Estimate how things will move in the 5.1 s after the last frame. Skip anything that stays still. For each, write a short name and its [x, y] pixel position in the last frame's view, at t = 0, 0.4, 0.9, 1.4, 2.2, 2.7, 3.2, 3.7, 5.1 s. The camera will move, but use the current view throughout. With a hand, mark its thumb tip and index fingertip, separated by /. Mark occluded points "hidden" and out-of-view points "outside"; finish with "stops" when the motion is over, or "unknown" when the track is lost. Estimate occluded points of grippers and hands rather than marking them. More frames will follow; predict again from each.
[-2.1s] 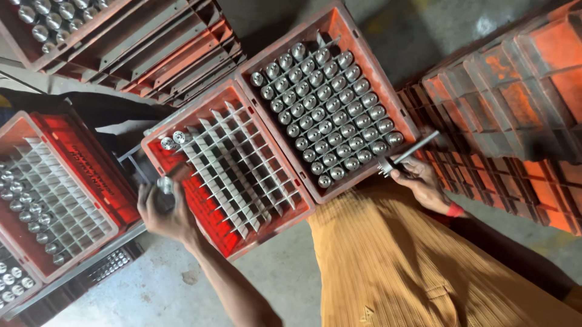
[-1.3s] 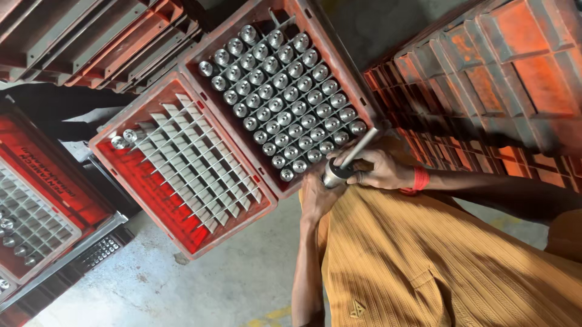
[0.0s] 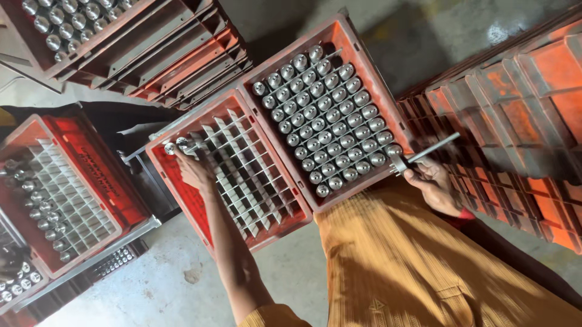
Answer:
metal gauge with long rod handle: [418, 155] [411, 172] [402, 160] [426, 177] [375, 186] [434, 138] [455, 148] [446, 156] [376, 179]
shiny metal cylinder: [183, 143] [183, 143] [183, 141] [181, 155] [353, 208] [350, 181] [333, 66] [339, 60] [339, 60]
shiny metal cylinder: [170, 148] [170, 148] [170, 148] [170, 148] [170, 148] [170, 148] [170, 148] [170, 148] [361, 205]
left hand: [199, 141]/[168, 140] [174, 143]/[162, 136] [202, 138]/[174, 142] [191, 153]/[171, 157] [359, 207]/[349, 196] [362, 180]/[343, 173] [335, 77]/[328, 57] [201, 155]/[171, 145] [380, 204]/[366, 193]
right hand: [405, 174]/[403, 163] [401, 193]/[401, 175] [392, 182]/[389, 165] [413, 196]/[412, 179] [373, 211]/[362, 192] [419, 163]/[416, 144] [439, 167]/[439, 151] [431, 176]/[431, 158] [377, 203]/[366, 186]

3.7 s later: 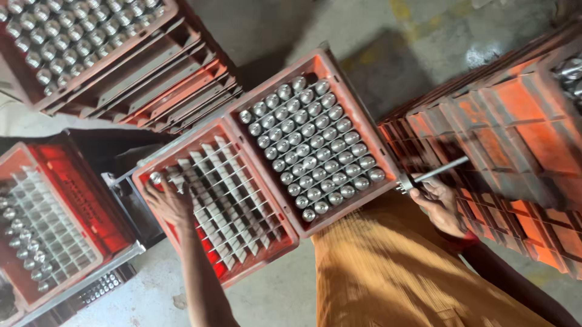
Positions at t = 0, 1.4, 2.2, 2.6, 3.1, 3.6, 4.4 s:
metal gauge with long rod handle: [426, 176] [359, 201] [437, 169] [428, 182] [382, 231] [358, 226] [341, 197]
shiny metal cylinder: [156, 178] [345, 227] [309, 80] [310, 76] [310, 76] [310, 76] hidden
left hand: [187, 177]/[157, 168] [363, 225]/[350, 214] [304, 95]/[304, 72] [322, 195]/[306, 190] [354, 230]/[341, 203] [260, 240]/[252, 220] [285, 283]/[282, 270]
right hand: [413, 195]/[412, 178] [361, 225]/[349, 207] [425, 188]/[423, 173] [424, 198]/[422, 193] [368, 232]/[372, 237] [344, 220]/[343, 228] [318, 195]/[321, 200]

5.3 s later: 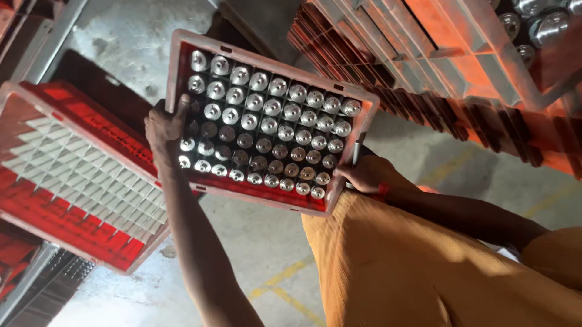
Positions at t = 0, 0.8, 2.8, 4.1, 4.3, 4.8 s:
metal gauge with long rod handle: [355, 159] [339, 169] hidden [295, 171] [248, 156] [124, 137]
red crate of metal cylinders: [268, 125] [247, 132] [369, 147] [351, 183] hidden hidden
red crate with white grid dividers: [82, 177] [82, 177] [82, 177] [82, 177] [82, 177] [50, 170]
shiny metal cylinder: [196, 84] [178, 101] hidden hidden hidden hidden
shiny metal cylinder: [219, 65] [206, 81] hidden hidden hidden hidden
shiny metal cylinder: [198, 61] [181, 76] hidden hidden hidden hidden
left hand: [190, 96]/[172, 110] [174, 119]/[172, 108] [352, 167]/[344, 165] [250, 234]/[251, 230] [240, 230]/[240, 226] [85, 252]/[75, 269]
right hand: [336, 172]/[343, 167] [320, 171]/[322, 172] unknown

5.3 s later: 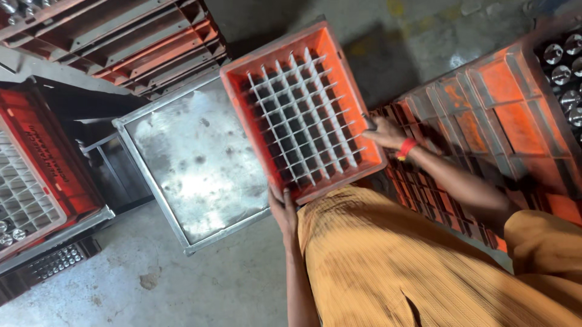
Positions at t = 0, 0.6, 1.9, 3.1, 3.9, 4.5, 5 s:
metal gauge with long rod handle: [369, 123] [365, 120] [126, 275] [72, 277] [110, 247] [147, 284] [154, 284]
red crate with white grid dividers: [305, 116] [311, 106] hidden hidden hidden hidden hidden
worn red crate of metal cylinders: hidden hidden hidden hidden [107, 255] [133, 267] [118, 271]
left hand: [285, 186]/[268, 179] [260, 257]/[247, 259] outside outside [102, 323]/[108, 318] [98, 311]/[95, 312] [82, 267]/[90, 269]
right hand: [354, 131]/[366, 128] [336, 122]/[337, 121] [121, 287]/[132, 277] [62, 274]/[74, 278] [102, 247]/[109, 248] [142, 279]/[147, 273] [152, 280]/[157, 273]

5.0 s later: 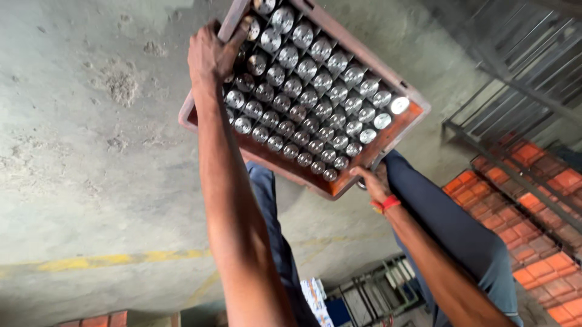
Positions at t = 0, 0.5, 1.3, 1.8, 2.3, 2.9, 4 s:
metal gauge with long rod handle: [366, 180] [417, 226] [471, 314] outside hidden hidden outside
worn red crate of metal cylinders: [305, 95] [326, 249] outside outside outside outside outside
left hand: outside/[226, 4] [220, 235]/[203, 229] outside outside/[581, 298] outside outside outside
right hand: [349, 164]/[354, 153] [392, 232]/[388, 217] outside/[458, 300] outside/[480, 313] [523, 299]/[507, 287] outside outside

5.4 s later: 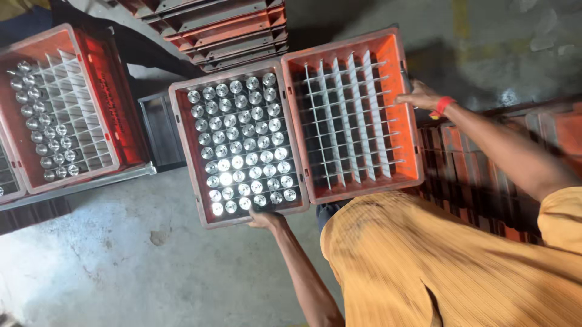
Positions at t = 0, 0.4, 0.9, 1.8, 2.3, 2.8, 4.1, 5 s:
metal gauge with long rod handle: [406, 84] [399, 84] [403, 88] [388, 143] [355, 188] [346, 187] [379, 141] [361, 169]
shiny metal cylinder: [289, 194] [289, 194] [289, 194] [289, 194] [289, 194] [271, 185] hidden [314, 195]
shiny metal cylinder: [286, 182] [286, 182] [286, 182] [286, 182] [286, 182] [286, 182] [286, 182] [261, 200]
left hand: [246, 202]/[243, 202] [238, 199]/[231, 203] [239, 204]/[229, 214] [281, 202]/[283, 189] [283, 206]/[295, 193] [287, 190]/[276, 180] [313, 201]/[316, 186] [266, 201]/[254, 189]
right hand: [378, 101]/[390, 82] [374, 105]/[394, 86] [377, 106]/[392, 83] [401, 119]/[385, 128] [339, 196]/[337, 188] [326, 204]/[330, 182] [369, 164]/[366, 147] [348, 187]/[347, 170]

